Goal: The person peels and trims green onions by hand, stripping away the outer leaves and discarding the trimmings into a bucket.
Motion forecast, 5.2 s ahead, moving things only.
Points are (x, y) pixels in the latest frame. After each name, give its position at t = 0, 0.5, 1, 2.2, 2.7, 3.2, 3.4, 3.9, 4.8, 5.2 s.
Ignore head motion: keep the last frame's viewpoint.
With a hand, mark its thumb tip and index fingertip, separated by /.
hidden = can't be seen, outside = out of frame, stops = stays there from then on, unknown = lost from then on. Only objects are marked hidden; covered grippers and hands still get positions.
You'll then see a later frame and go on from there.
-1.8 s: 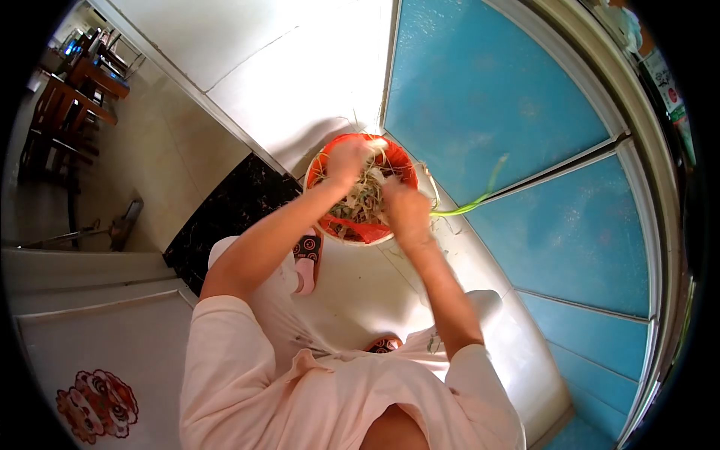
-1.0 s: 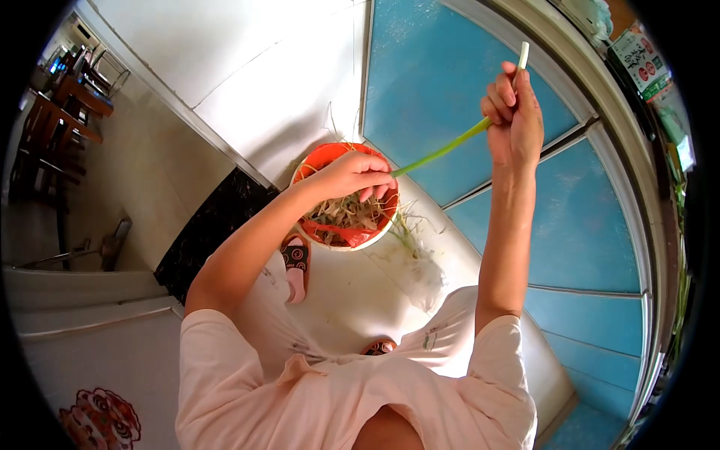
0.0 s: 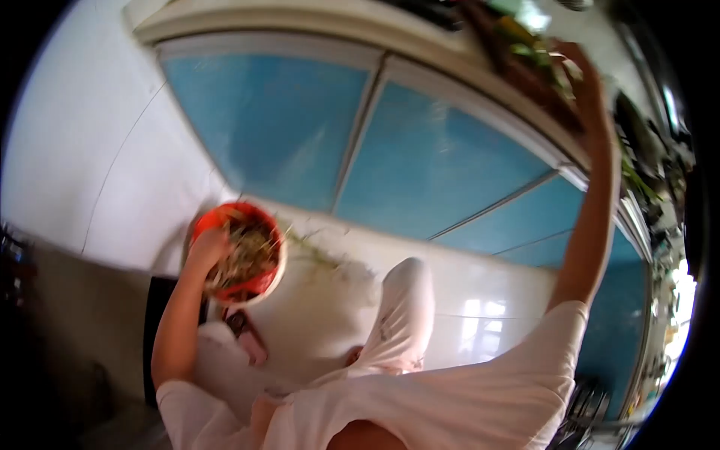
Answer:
long slender green onion: hidden (305, 248) (310, 248) (207, 204) (227, 159) (213, 201) (215, 201) (220, 203) (223, 206) (246, 186)
left hand: (232, 247)/(222, 247) (255, 246)/(251, 236) (251, 258)/(247, 251) (213, 216)/(216, 214) (211, 251)/(211, 253) (217, 207)/(217, 211) (218, 209)/(219, 211) (223, 213)/(223, 214) (219, 206)/(220, 206) (216, 235)/(211, 237)
right hand: (571, 68)/(558, 46) (313, 240)/(312, 238) (324, 251)/(328, 250) (203, 203)/(209, 206) (213, 160)/(214, 160) (217, 198)/(217, 198) (219, 200)/(220, 198) (222, 197)/(225, 197) (226, 204)/(225, 204) (249, 170)/(246, 173)

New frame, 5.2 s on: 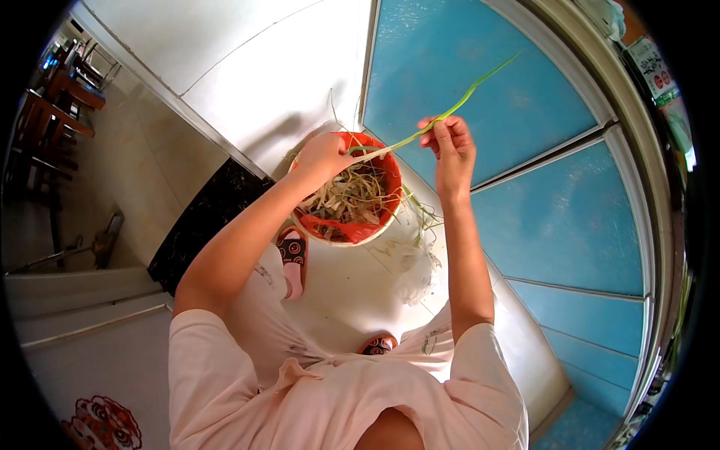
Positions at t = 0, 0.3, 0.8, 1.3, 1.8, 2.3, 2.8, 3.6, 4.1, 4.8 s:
long slender green onion: (419, 134) (443, 132) (394, 134) (399, 132) (426, 142) (435, 149) (420, 178) (422, 177) (417, 183) (419, 193)
left hand: (347, 161)/(338, 160) (317, 175)/(310, 177) (395, 145)/(387, 142) (386, 129)/(389, 135) (322, 164)/(320, 165) (381, 182)/(385, 176) (368, 199)/(373, 192) (364, 169)/(366, 167) (349, 148)/(345, 148) (349, 163)/(345, 165)
right hand: (441, 122)/(436, 122) (476, 112)/(471, 113) (407, 124)/(409, 128) (423, 121)/(420, 126) (468, 135)/(462, 138) (477, 147)/(467, 149) (425, 186)/(425, 185) (426, 182)/(426, 175) (431, 193)/(433, 193) (427, 198)/(428, 200)

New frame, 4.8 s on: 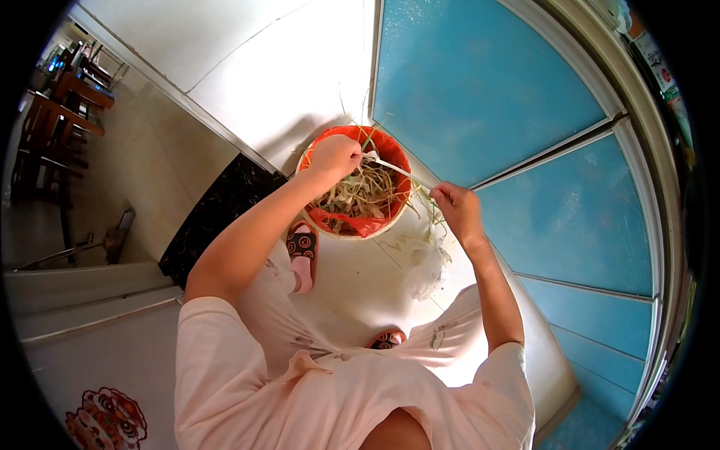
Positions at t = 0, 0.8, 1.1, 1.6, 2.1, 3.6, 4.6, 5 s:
long slender green onion: (428, 187) (440, 178) (488, 153) (533, 139) (664, 300) hidden hidden hidden
left hand: (357, 157)/(353, 158) (376, 149)/(369, 151) (363, 173)/(369, 162) (426, 174)/(423, 191) (390, 108)/(388, 126) (349, 202)/(359, 194) (356, 180)/(360, 161) (361, 203)/(374, 183)
right hand: (435, 191)/(437, 193) (446, 179)/(444, 186) (492, 150)/(477, 155) (566, 113)/(543, 107) unknown

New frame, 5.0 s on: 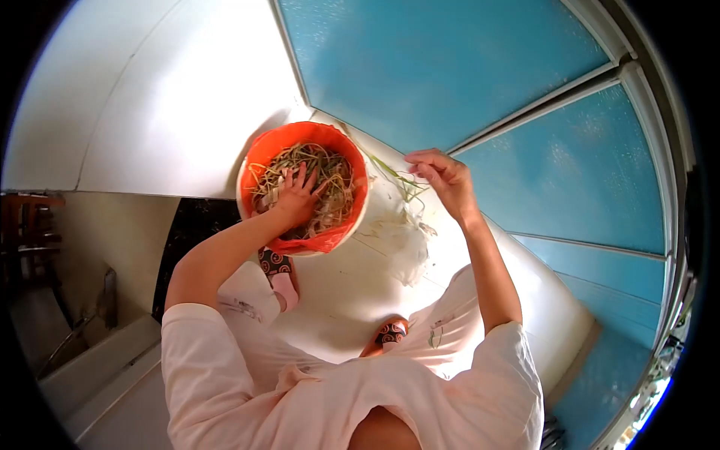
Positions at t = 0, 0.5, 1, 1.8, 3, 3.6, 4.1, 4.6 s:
green onion with dry trailing leaf: (390, 172) (390, 172) (394, 181) (339, 156) (222, 126) (250, 125) (299, 139) (318, 157)
left hand: (318, 206)/(326, 180) (305, 201)/(321, 179) (322, 222)/(332, 188) (328, 183)/(335, 178) (197, 115)/(203, 115) (240, 122)/(248, 120) (282, 139)/(287, 140) (276, 131)/(284, 138)
right hand: (418, 169)/(411, 161) (406, 195)/(413, 194) (415, 191)/(415, 191) (413, 80)/(411, 74) (319, 196)/(311, 191) (304, 153)/(303, 148) (300, 126)/(291, 137) (325, 145)/(319, 148)

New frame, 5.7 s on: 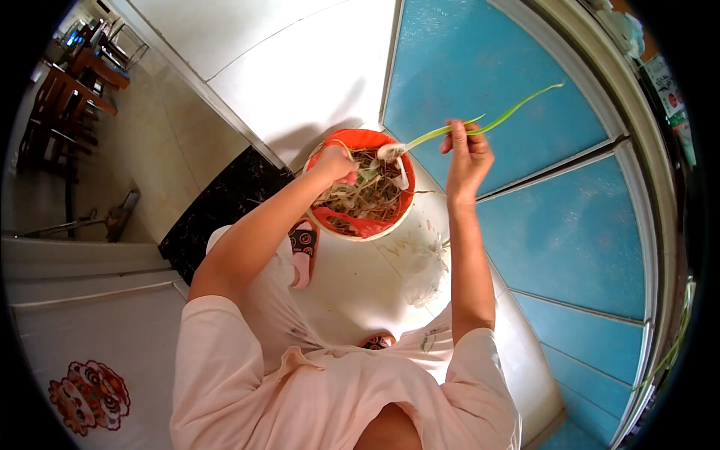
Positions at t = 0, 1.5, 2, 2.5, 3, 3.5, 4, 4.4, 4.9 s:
green onion with dry trailing leaf: (447, 129) (419, 158) (417, 147) (406, 176) (408, 176) (398, 172) (396, 170) (385, 170) (435, 176)
left hand: (358, 165)/(355, 170) (368, 158)/(367, 157) (383, 168)/(384, 165) (383, 182)/(380, 182) (381, 177)/(385, 181) (379, 165)/(376, 164) (378, 172)/(376, 170) (356, 159)/(353, 161) (362, 139)/(367, 130)
right hand: (455, 122)/(448, 124) (422, 153)/(415, 153) (420, 149)/(412, 151) (398, 182)/(399, 178) (403, 185)/(404, 181) (396, 176)/(399, 173) (392, 173)/(395, 170) (381, 171)/(387, 174) (432, 178)/(443, 181)

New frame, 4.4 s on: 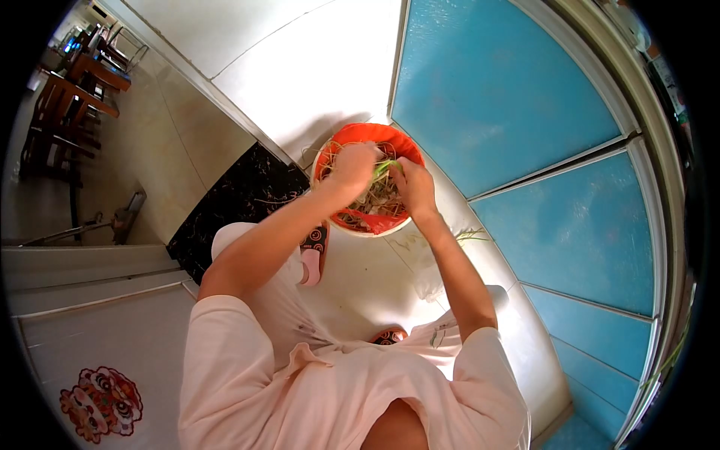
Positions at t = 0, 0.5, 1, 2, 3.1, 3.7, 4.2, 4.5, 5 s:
green onion with dry trailing leaf: (396, 165) (447, 170) (520, 209) hidden hidden hidden hidden hidden hidden
green onion with forked, withered leaves: (466, 235) (466, 235) (466, 235) (471, 236) (468, 205) (389, 129) (392, 133) (401, 139) (429, 129)
left hand: (366, 154)/(363, 156) (372, 134)/(377, 125) (370, 102)/(368, 114) (380, 177)/(381, 167) (430, 191)/(431, 183) (391, 133)/(392, 127) (397, 140)/(400, 136) (398, 133)/(402, 137) (375, 141)/(373, 146)
right hand: (392, 166)/(399, 169) (444, 173)/(454, 175) (504, 209)/(515, 210) (465, 243)/(471, 238) (450, 216)/(449, 213) (380, 149)/(382, 151) (400, 128)/(401, 130) (411, 126)/(408, 132) (458, 118)/(452, 119)

